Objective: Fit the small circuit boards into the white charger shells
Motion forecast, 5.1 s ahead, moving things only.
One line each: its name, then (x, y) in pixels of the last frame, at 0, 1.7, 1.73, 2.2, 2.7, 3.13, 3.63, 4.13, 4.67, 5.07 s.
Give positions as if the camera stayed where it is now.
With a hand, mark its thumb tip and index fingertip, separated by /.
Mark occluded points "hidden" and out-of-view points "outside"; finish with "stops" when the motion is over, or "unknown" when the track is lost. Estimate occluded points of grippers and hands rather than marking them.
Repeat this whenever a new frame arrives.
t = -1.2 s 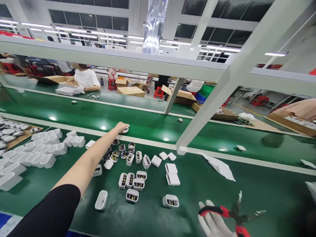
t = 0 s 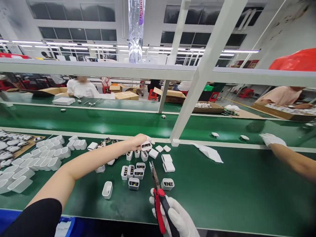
red-handled pliers: (158, 189) (150, 192) (151, 197) (153, 191) (188, 180) (177, 175) stops
white charger shell: (146, 146) (143, 144) (132, 129) (131, 180) (115, 178) (124, 188) (121, 195) stops
small circuit board with white pad: (146, 146) (142, 163) (143, 168) (137, 167) (125, 173) (134, 184) (137, 189) stops
left hand: (152, 141)/(153, 145) (139, 139)/(141, 145) (135, 134)/(138, 140) (143, 165)/(145, 166) (130, 186)/(127, 151) (138, 205)/(136, 157) (131, 186)/(140, 178) (129, 189)/(139, 181) (129, 189)/(140, 182) (132, 189)/(139, 183)
right hand: (166, 204)/(156, 205) (144, 208)/(146, 200) (145, 210)/(147, 202) (151, 200)/(159, 182) (191, 183)/(192, 184) (146, 190)/(141, 175) (140, 186)/(137, 178) (139, 190)/(139, 180) stops

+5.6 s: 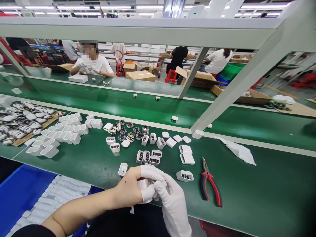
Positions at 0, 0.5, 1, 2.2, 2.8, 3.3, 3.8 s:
white charger shell: (144, 190) (142, 185) (142, 186) (142, 175) (151, 180) (149, 186) (150, 189)
small circuit board with white pad: (156, 190) (155, 184) (156, 182) (163, 184) (165, 191) (161, 192) (158, 192)
left hand: (157, 187)/(167, 185) (153, 182)/(161, 177) (152, 178)/(159, 174) (142, 167)/(149, 165) (150, 169)/(155, 184) (150, 174)/(154, 189) (149, 177)/(154, 196)

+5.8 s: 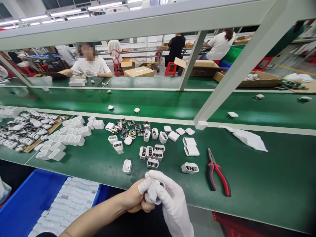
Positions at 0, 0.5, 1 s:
white charger shell: (155, 190) (152, 180) (159, 178)
small circuit board with white pad: (157, 190) (154, 180) (161, 183)
left hand: (149, 176)/(152, 191) (152, 175)/(151, 188) (160, 193)/(158, 176)
right hand: (155, 182)/(150, 173) (158, 174)/(149, 164) (160, 182)/(161, 164)

